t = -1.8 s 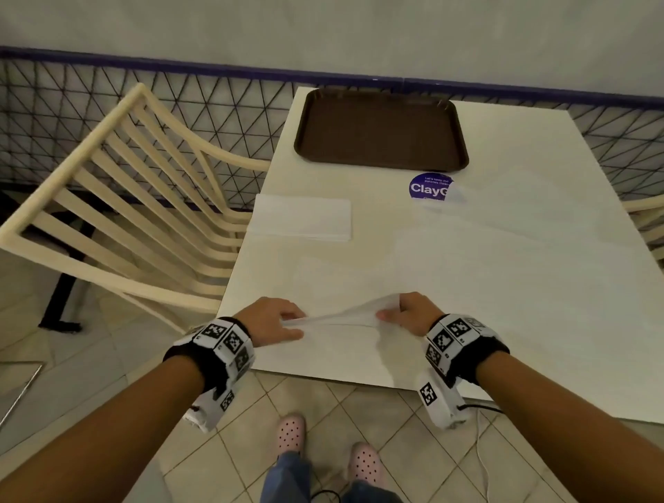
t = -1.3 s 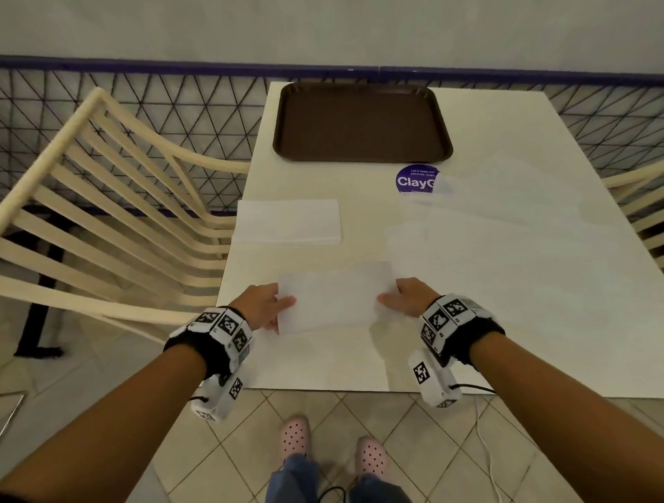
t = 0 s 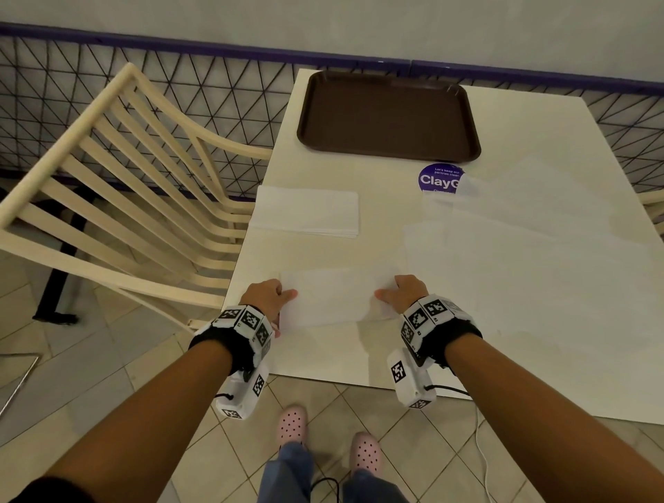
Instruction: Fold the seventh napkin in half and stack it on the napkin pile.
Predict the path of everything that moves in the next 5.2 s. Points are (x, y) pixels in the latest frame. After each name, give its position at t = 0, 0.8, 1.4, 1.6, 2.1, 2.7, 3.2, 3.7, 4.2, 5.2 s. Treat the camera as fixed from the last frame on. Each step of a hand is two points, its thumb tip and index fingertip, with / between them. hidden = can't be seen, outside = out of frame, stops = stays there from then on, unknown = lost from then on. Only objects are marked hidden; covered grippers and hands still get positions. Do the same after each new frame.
white paper napkin: (337, 296) (337, 295) (338, 290) (338, 293) (339, 293) (339, 295) (339, 295) (334, 288) (309, 187) (309, 208)
left hand: (298, 289)/(283, 302) (323, 301)/(328, 283) (333, 336)/(318, 313) (339, 317)/(320, 315) (338, 309)/(329, 281) (319, 342)/(314, 319) (333, 327)/(321, 276) (322, 324)/(329, 295) (259, 160)/(288, 145) (261, 214)/(292, 197)
right hand: (377, 290)/(395, 278) (380, 291)/(391, 282) (346, 320)/(344, 286) (344, 338)/(346, 306) (389, 334)/(388, 307) (387, 339)/(376, 307) (388, 334)/(381, 319) (376, 307)/(368, 292) (362, 157)/(344, 148) (345, 224)/(331, 201)

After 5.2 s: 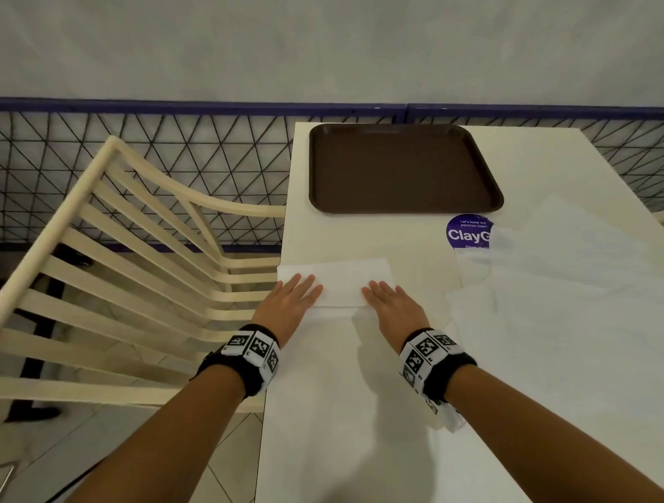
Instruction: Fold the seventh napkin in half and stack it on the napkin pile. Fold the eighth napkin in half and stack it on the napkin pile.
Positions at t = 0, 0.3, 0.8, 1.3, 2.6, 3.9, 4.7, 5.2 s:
white paper napkin: hidden hidden (533, 343) (536, 341) (551, 340) (400, 428) (382, 373) (377, 368)
left hand: (287, 302)/(319, 276) (299, 309)/(319, 282) (361, 323)/(354, 290) (445, 367)/(430, 373) (482, 292)/(466, 292) (377, 452)/(336, 429) (335, 378)/(315, 387) (333, 370)/(310, 377)
right hand: (386, 304)/(363, 276) (378, 309)/(362, 283) (440, 332)/(449, 301) (493, 356)/(494, 343) (539, 343)/(523, 331) (431, 413)/(432, 428) (419, 359)/(445, 371) (419, 357)/(431, 350)

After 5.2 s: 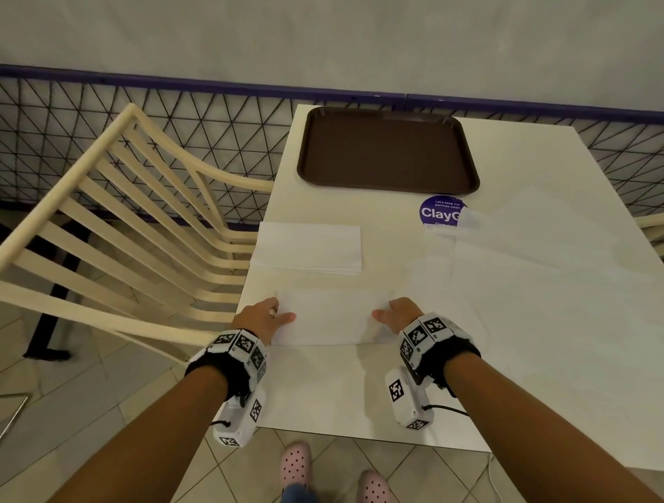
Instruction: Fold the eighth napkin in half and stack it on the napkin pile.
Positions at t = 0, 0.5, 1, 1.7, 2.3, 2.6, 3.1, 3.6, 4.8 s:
white paper napkin: (334, 316) (334, 315) (335, 316) (333, 318) (336, 318) (334, 318) (337, 320) (333, 313) (310, 235)
left hand: (293, 312)/(274, 319) (294, 308)/(277, 313) (299, 320)/(290, 291) (333, 328)/(328, 298) (329, 327)/(326, 299) (346, 382)/(340, 368) (273, 351)/(262, 330) (307, 334)/(323, 307) (249, 276)/(277, 250)
right hand: (373, 311)/(388, 310) (374, 311)/(392, 302) (375, 313)/(392, 303) (356, 309)/(359, 277) (377, 362)/(379, 334) (375, 361)/(374, 333) (373, 362)/(369, 336) (357, 344)/(355, 324) (344, 239)/(329, 224)

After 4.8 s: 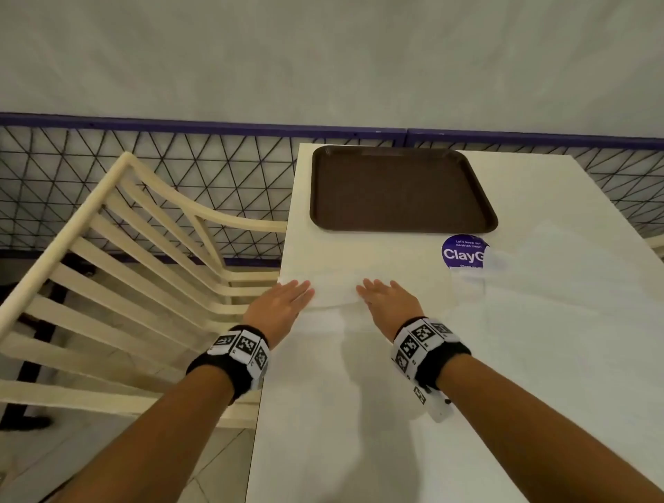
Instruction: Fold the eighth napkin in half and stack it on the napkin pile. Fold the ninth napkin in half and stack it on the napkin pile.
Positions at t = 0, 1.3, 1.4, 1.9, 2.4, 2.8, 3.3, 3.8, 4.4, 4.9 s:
white paper napkin: hidden (534, 337) (534, 337) (533, 330) (530, 319) (535, 316) (473, 345) (383, 413) (368, 383) (367, 381)
left hand: (270, 340)/(298, 308) (369, 337)/(358, 334) (398, 343)/(388, 342) (468, 359)/(460, 365) (471, 359)/(466, 357) (489, 323)/(489, 293) (444, 363)/(438, 359) (337, 415)/(318, 393) (319, 385)/(308, 394) (315, 375)/(302, 390)
right hand: (374, 295)/(354, 277) (465, 344)/(462, 320) (506, 357)/(506, 336) (525, 339)/(519, 324) (514, 333)/(506, 325) (531, 315)/(522, 311) (493, 399)/(472, 357) (433, 403)/(428, 398) (416, 376)/(417, 373) (410, 368)/(423, 377)

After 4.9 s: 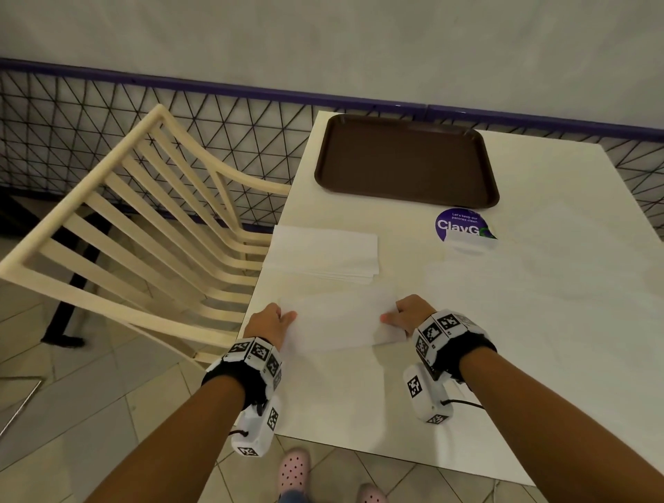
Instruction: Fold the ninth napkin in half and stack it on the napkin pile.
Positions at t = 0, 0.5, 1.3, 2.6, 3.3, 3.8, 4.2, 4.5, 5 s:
white paper napkin: (338, 319) (339, 319) (342, 319) (341, 325) (340, 323) (338, 312) (331, 249) (331, 189) (322, 244)
left hand: (293, 309)/(281, 321) (289, 309)/(274, 313) (337, 329)/(320, 303) (357, 362)/(352, 333) (312, 357)/(302, 334) (304, 364)/(312, 338) (297, 221)/(324, 210) (290, 197)/(311, 174) (275, 281)/(299, 262)
right hand: (382, 317)/(391, 326) (380, 313)/(393, 322) (380, 315)/(397, 323) (365, 363)/(356, 337) (391, 352)/(384, 325) (375, 354)/(376, 329) (388, 224)/(371, 216) (376, 196)/(360, 179) (362, 264)/(345, 246)

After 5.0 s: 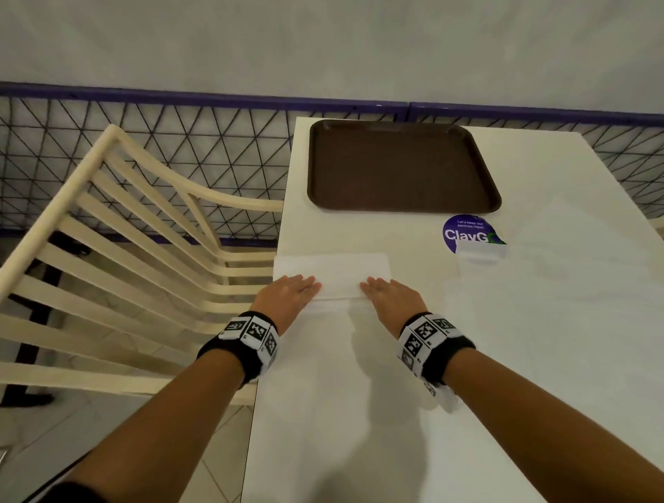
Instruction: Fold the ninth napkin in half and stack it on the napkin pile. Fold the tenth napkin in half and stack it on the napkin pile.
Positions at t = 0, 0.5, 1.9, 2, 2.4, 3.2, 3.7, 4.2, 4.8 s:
white paper napkin: hidden hidden (624, 327) (633, 329) (645, 323) (544, 313) (411, 370) (416, 419) (426, 379)
left hand: (283, 321)/(307, 296) (317, 312)/(329, 287) (492, 341)/(489, 325) (499, 341)/(494, 325) (527, 337)/(519, 317) (482, 363)/(490, 297) (369, 458)/(391, 389) (393, 452)/(379, 444) (353, 387)/(346, 382)
right hand: (381, 294)/(357, 274) (366, 309)/(356, 286) (592, 338)/(585, 337) (599, 332)/(593, 339) (617, 343)/(626, 366) (513, 353)/(492, 344) (405, 420)/(387, 405) (426, 420)/(413, 410) (475, 339)/(462, 338)

